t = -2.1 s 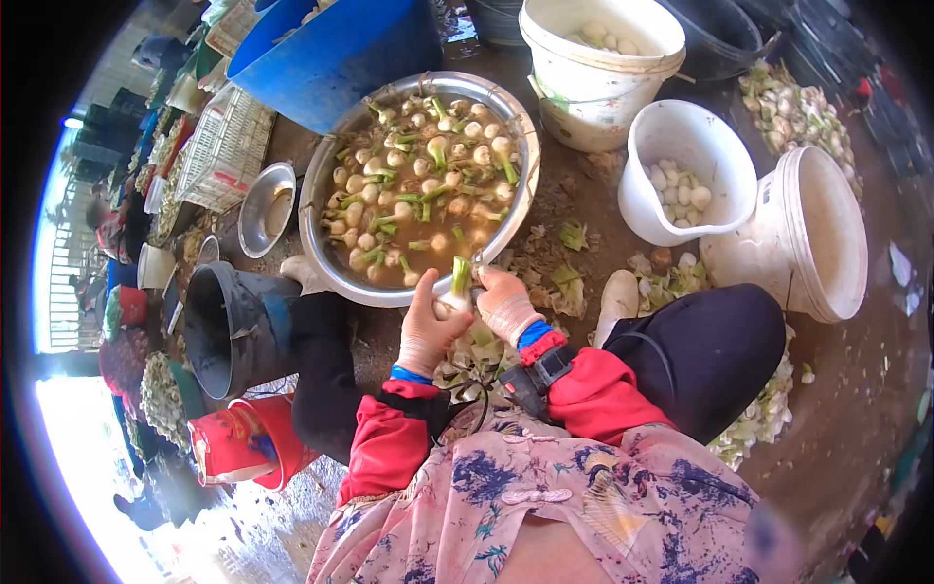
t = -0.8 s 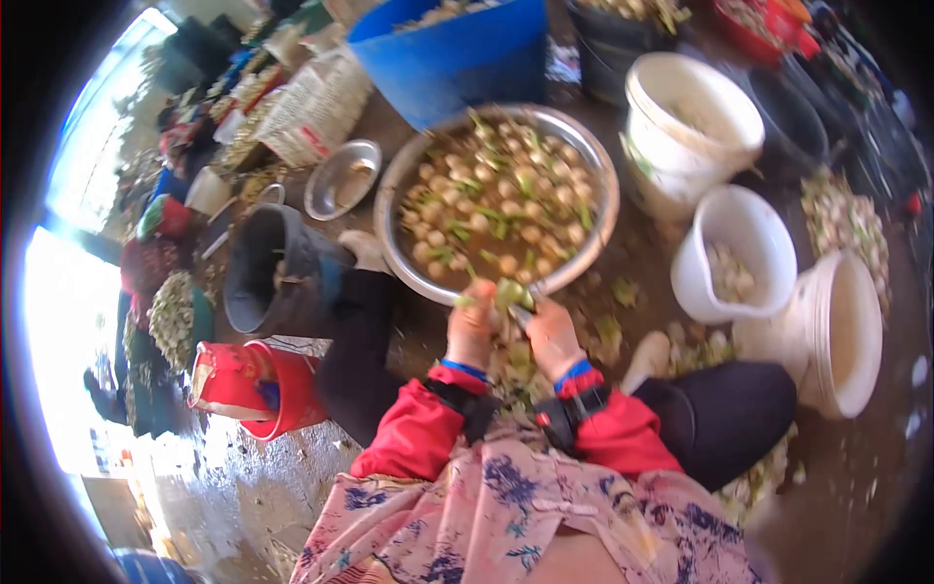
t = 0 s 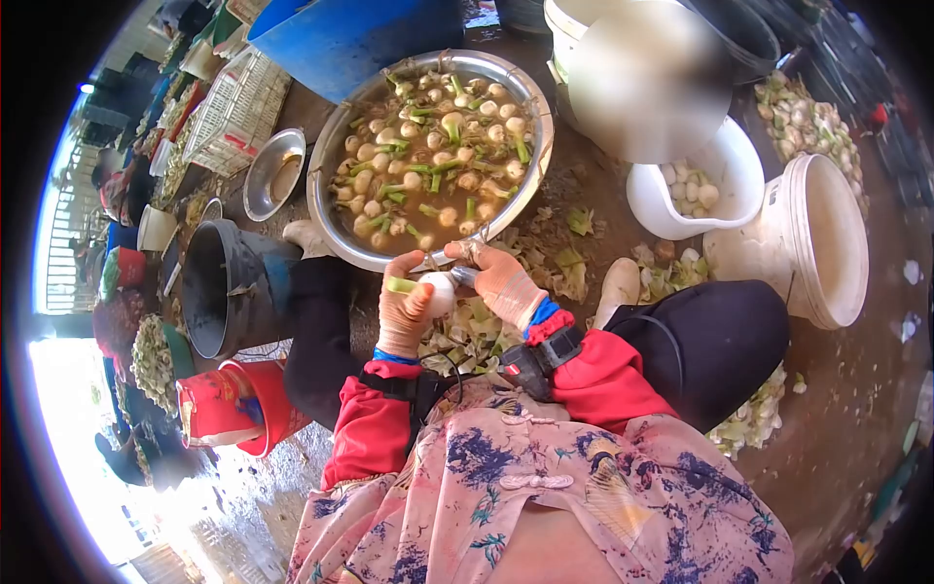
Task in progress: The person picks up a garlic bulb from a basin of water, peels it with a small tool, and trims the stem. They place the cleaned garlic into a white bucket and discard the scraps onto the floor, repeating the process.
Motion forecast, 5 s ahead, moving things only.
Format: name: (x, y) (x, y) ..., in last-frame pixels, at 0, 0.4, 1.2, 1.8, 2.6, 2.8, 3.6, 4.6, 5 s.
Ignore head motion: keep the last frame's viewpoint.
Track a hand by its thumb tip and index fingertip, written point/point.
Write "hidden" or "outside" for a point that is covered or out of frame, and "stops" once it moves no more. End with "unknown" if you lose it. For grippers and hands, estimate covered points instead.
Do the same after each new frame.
small metal peeling knife: (463, 274) (486, 248) (441, 299) (459, 277) (470, 281) (471, 277) (463, 258) (469, 259) (454, 258)
garlic bulb with green stem: (435, 293) (408, 277) (395, 273) (215, 285) hidden hidden hidden hidden hidden
garlic bulb with green stem: hidden hidden hidden hidden hidden hidden (442, 280) (445, 279) (423, 268)
left hand: (430, 289)/(421, 253) (371, 265)/(406, 261) (375, 267)/(392, 259) (239, 295)/(229, 293) (367, 180)/(355, 173) (378, 182)/(362, 174) (452, 282)/(435, 245) (435, 282)/(428, 256) (390, 265)/(423, 252)
right hand: (458, 276)/(447, 253) (482, 239)/(466, 220) (432, 294)/(426, 288) (453, 275)/(451, 269) (470, 277)/(463, 270) (478, 272)/(463, 260) (459, 254)/(455, 240) (463, 258)/(454, 242) (460, 268)/(440, 237)

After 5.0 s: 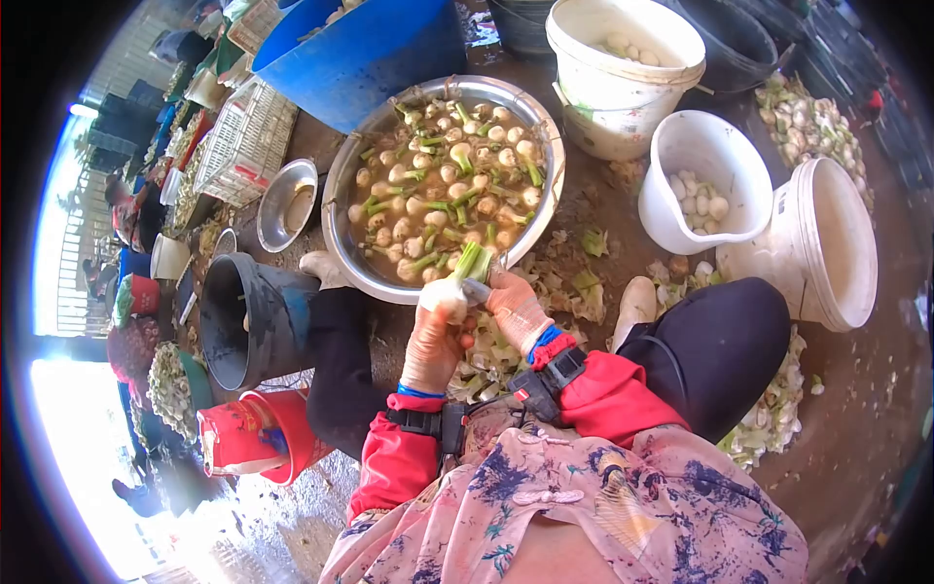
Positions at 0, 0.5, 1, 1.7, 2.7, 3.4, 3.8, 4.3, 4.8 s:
small metal peeling knife: (476, 291) (478, 293) (467, 295) (467, 319) (501, 359) (486, 313) (479, 318) (485, 314) (492, 305)
garlic bulb with green stem: (444, 299) (438, 293) (468, 287) (442, 308) (222, 309) (241, 325) stops
left hand: (414, 301)/(445, 285) (397, 283)/(425, 274) (424, 303)/(406, 284) (398, 298)/(425, 293) (218, 334)/(235, 288) (431, 244)/(418, 243) (464, 248)/(460, 236) (433, 233)/(437, 233) (475, 199)/(481, 232)
right hand: (482, 300)/(460, 270) (468, 293)/(454, 270) (460, 287)/(453, 268) (460, 316)/(454, 302) (501, 349)/(496, 334) (496, 315)/(480, 302) (490, 319)/(478, 310) (491, 319)/(480, 310) (494, 304)/(491, 298)

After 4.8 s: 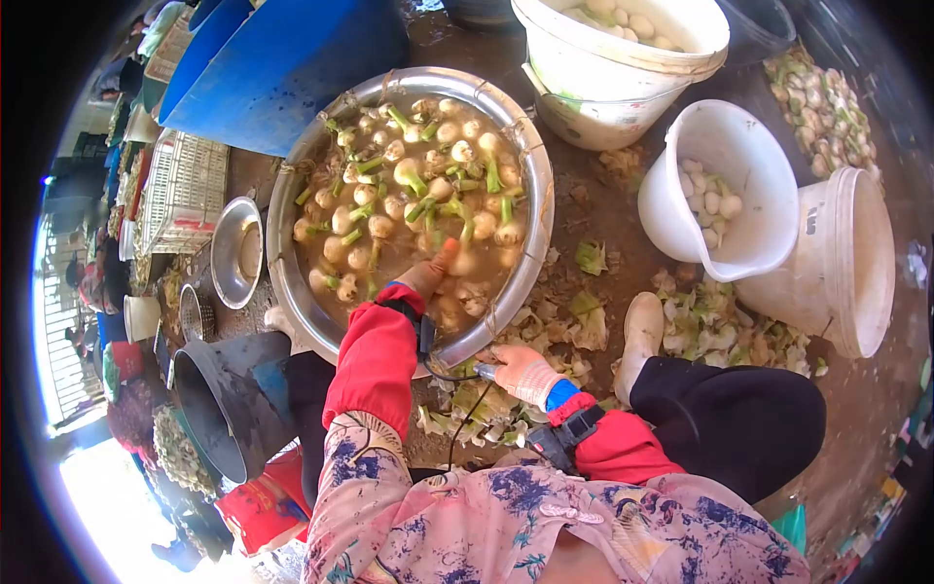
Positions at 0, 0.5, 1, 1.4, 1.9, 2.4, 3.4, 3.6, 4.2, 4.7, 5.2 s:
small metal peeling knife: (485, 369) (484, 370) (485, 368) (486, 359) (485, 367) (475, 384) (497, 363) (487, 371) (459, 396) (515, 394) (489, 388)
garlic bulb with green stem: hidden (455, 257) (369, 239) (449, 342) (461, 360) (444, 360) (414, 385) (404, 393) (440, 380) (345, 381) (224, 400)
left hand: (443, 238)/(457, 272) (417, 246)/(486, 245) (337, 268)/(371, 247) (436, 403)/(450, 355) (488, 417)/(450, 383) (424, 437)/(444, 391) (364, 440)/(398, 410) (351, 448)/(382, 415) (412, 429)/(423, 407) (318, 431)/(331, 410) (332, 329)/(337, 312)
right hand: (488, 372)/(482, 358) (481, 372)/(483, 359) (481, 372)/(479, 355) (484, 369)/(469, 348) (481, 375)/(471, 352) (468, 387)/(452, 371) (486, 366)/(478, 351) (508, 368)/(501, 352) (476, 405)/(448, 383) (498, 389)/(477, 366) (496, 398)/(472, 397)

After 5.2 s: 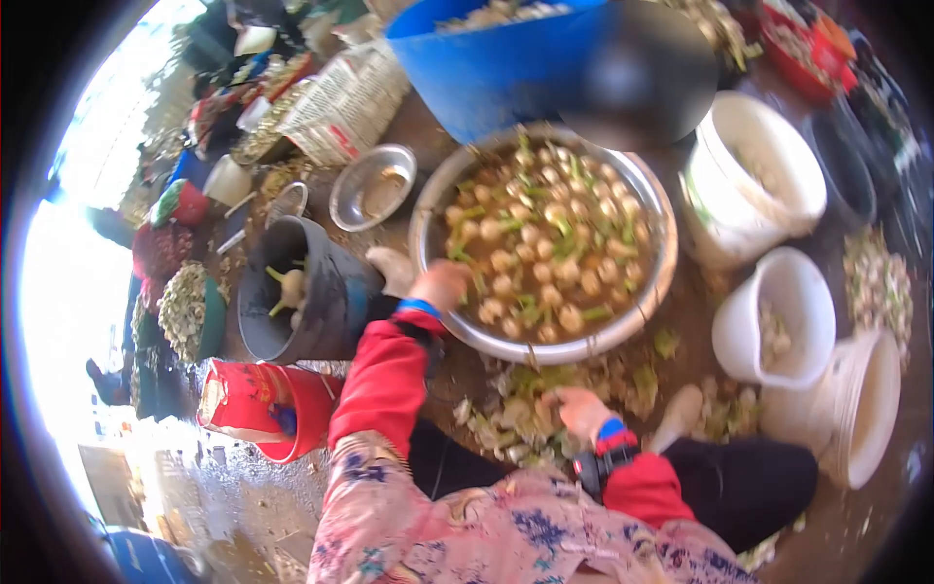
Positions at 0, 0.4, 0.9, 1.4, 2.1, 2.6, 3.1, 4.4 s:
small metal peeling knife: (595, 372) (575, 370) (554, 367) (570, 376) (574, 370) (578, 374) (569, 376) (558, 381)
garlic bulb with green stem: hidden hidden (528, 360) (551, 373) (532, 355) (534, 363) (510, 344) (507, 373)
left hand: (458, 284)/(469, 274) (472, 281)/(472, 273) (527, 357)/(534, 347) (555, 411)/(550, 366) (538, 380)/(540, 349) (572, 406)/(540, 345) (500, 343)/(528, 342) (516, 387)/(521, 366)
right hand: (563, 405)/(542, 397) (558, 398)/(549, 390) (553, 369)/(551, 351) (564, 376)/(564, 353) (573, 370)/(566, 353) (576, 368)/(567, 356) (566, 378)/(560, 352) (554, 378)/(550, 356)

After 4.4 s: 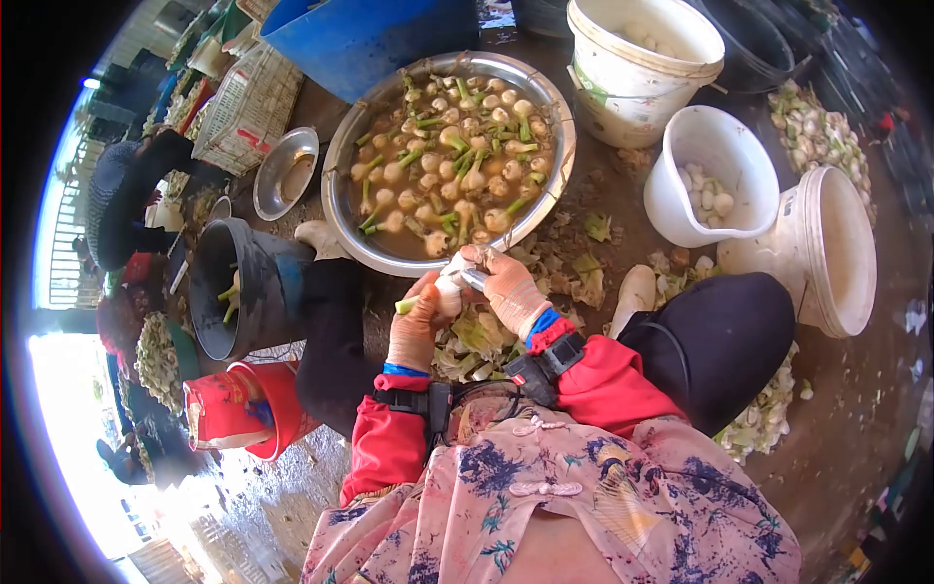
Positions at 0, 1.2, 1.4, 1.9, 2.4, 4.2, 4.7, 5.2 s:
small metal peeling knife: (474, 277) (491, 293) (485, 294) (475, 266) (486, 279) (488, 262) (492, 275) (496, 277)
garlic bulb with green stem: (444, 296) (222, 282) (222, 282) (222, 282) (222, 282) hidden hidden hidden
garlic bulb with green stem: hidden hidden hidden (454, 275) (470, 290) (451, 268) (452, 321) (453, 305)
left hand: (431, 291)/(437, 274) (449, 225)/(433, 221) (463, 244)/(442, 233) (476, 289)/(450, 247) (487, 305)/(462, 252) (461, 275)/(428, 254) (444, 326)/(473, 293) (456, 322)/(461, 271)
right hand: (468, 275)/(459, 255) (494, 294)/(482, 291) (490, 294)/(482, 289) (473, 262)/(469, 242) (481, 273)/(479, 259) (469, 280)/(466, 246) (485, 279)/(478, 264) (485, 285)/(477, 272)

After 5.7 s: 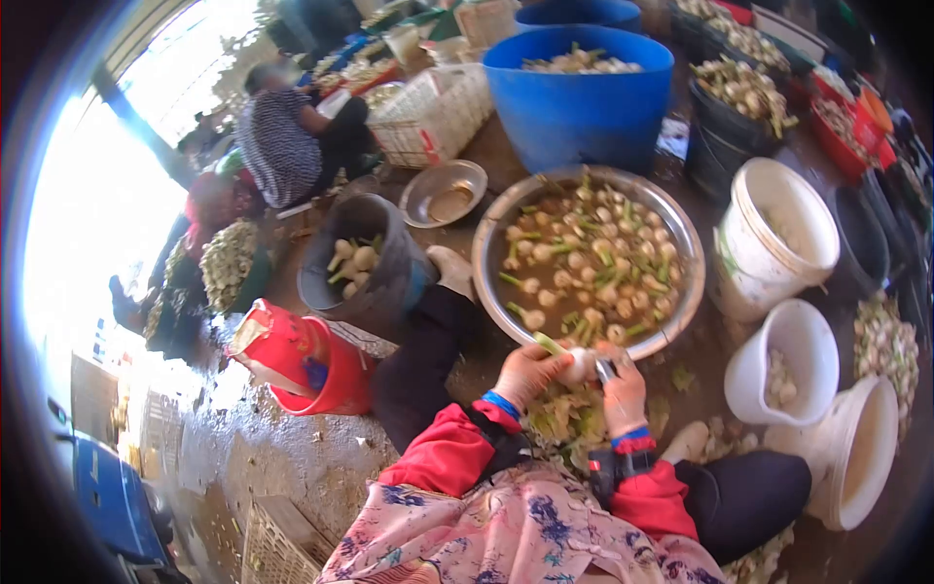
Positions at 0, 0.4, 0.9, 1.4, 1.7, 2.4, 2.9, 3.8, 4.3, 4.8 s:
small metal peeling knife: (606, 371) (661, 358) (570, 400) (580, 381) (572, 403) (579, 376) (590, 369) (604, 371) stops
garlic bulb with green stem: (575, 365) (530, 338) (505, 323) (447, 266) (377, 225) hidden hidden hidden hidden hidden
garlic bulb with green stem: (531, 286) (531, 286) (531, 286) (531, 286) (531, 286) (556, 279) (572, 368) (579, 369) (560, 353) (560, 373)
left hand: (567, 357)/(567, 351) (511, 331)/(530, 327) (489, 314)/(510, 312) (423, 263)/(439, 259) (408, 215)/(425, 216) (561, 263)/(562, 256) (592, 387)/(581, 337) (589, 377)/(589, 349) (553, 332)/(579, 343) (562, 373)/(567, 349)
right hand: (601, 366)/(601, 348) (662, 356)/(663, 335) (568, 396)/(570, 377) (571, 378)/(569, 376) (567, 393)/(565, 384) (573, 381)/(567, 374) (582, 377)/(580, 357) (600, 367)/(600, 353) (597, 363)/(595, 347) (593, 367)/(589, 354)

